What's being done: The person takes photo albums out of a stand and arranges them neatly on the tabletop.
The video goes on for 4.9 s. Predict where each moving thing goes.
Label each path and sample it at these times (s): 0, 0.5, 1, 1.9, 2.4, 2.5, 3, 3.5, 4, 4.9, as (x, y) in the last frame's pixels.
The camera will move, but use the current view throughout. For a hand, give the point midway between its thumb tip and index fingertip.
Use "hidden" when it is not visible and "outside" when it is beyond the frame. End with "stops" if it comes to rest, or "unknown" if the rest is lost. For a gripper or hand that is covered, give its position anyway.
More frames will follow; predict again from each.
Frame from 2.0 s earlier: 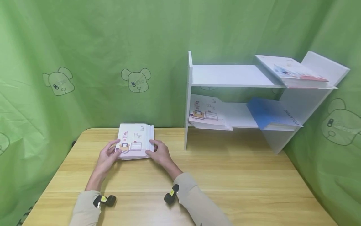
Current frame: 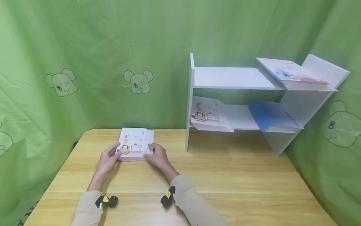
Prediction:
left hand: (130, 146) (130, 146) (129, 144) (131, 142) (134, 140) (134, 140) (137, 138) (138, 138) (138, 136) (142, 136)
right hand: (156, 149) (157, 150) (157, 149) (157, 148) (162, 146) (163, 145) (169, 142) (172, 141) (173, 140) (181, 136)

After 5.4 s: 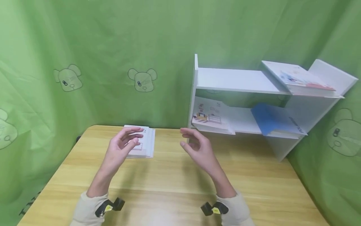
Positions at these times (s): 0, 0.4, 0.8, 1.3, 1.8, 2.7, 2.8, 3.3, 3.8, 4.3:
left hand: (149, 134) (156, 135) (162, 135) (169, 135) (177, 136) (190, 134) (191, 134) (198, 130) (208, 127) (216, 123)
right hand: (190, 136) (196, 136) (200, 136) (207, 135) (215, 135) (227, 134) (228, 133) (236, 130) (244, 128) (252, 128)

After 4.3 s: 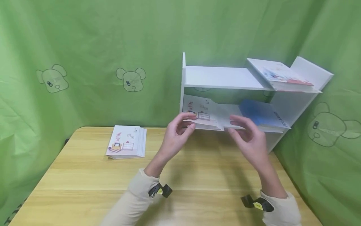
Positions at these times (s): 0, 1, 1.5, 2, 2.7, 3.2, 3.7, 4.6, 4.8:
left hand: (204, 121) (221, 115) (231, 112) (241, 106) (259, 100) (269, 94) (274, 91) (283, 87) (285, 86)
right hand: (239, 124) (257, 119) (270, 114) (279, 110) (298, 106) (306, 103) (316, 99) (320, 94) (320, 93)

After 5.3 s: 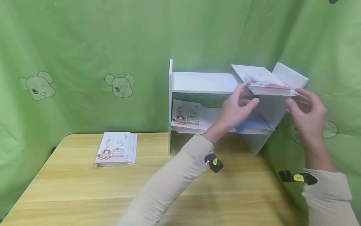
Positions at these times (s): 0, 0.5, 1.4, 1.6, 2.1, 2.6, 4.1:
stack of large photo albums with blue tent illustration: (263, 79) (263, 80) (262, 81) (262, 81) (263, 82) (264, 81) (266, 89)
left hand: (262, 90) (260, 93) (261, 92) (262, 92) (262, 92) (260, 96) (256, 104)
right hand: (298, 96) (301, 97) (301, 91) (297, 90) (294, 89) (292, 93) (290, 102)

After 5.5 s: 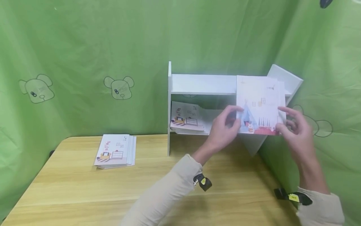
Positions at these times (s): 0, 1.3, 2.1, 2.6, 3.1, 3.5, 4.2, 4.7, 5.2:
stack of large photo albums with blue tent illustration: (260, 105) (259, 119) (256, 124) (252, 125) (249, 128) (246, 129) (237, 131) (231, 130) (225, 132)
left hand: (249, 115) (248, 128) (245, 134) (241, 136) (237, 139) (234, 140) (225, 144) (219, 143) (213, 144)
right hand: (284, 117) (282, 130) (280, 135) (277, 136) (273, 138) (270, 138) (263, 139) (256, 139) (250, 139)

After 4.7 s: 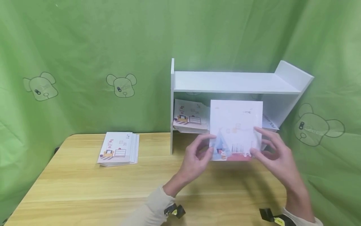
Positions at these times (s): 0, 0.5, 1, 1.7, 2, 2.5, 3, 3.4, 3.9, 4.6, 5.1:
stack of large photo albums with blue tent illustration: (236, 130) (229, 131) (222, 132) (212, 133) (208, 133) (202, 134) (197, 135) (193, 136) (187, 138) (182, 141) (178, 141)
left hand: (222, 143) (216, 144) (209, 145) (198, 145) (195, 145) (189, 145) (184, 146) (180, 147) (174, 149) (169, 151) (165, 151)
right hand: (261, 139) (255, 139) (248, 140) (237, 142) (233, 143) (226, 143) (222, 144) (217, 145) (211, 147) (205, 149) (201, 149)

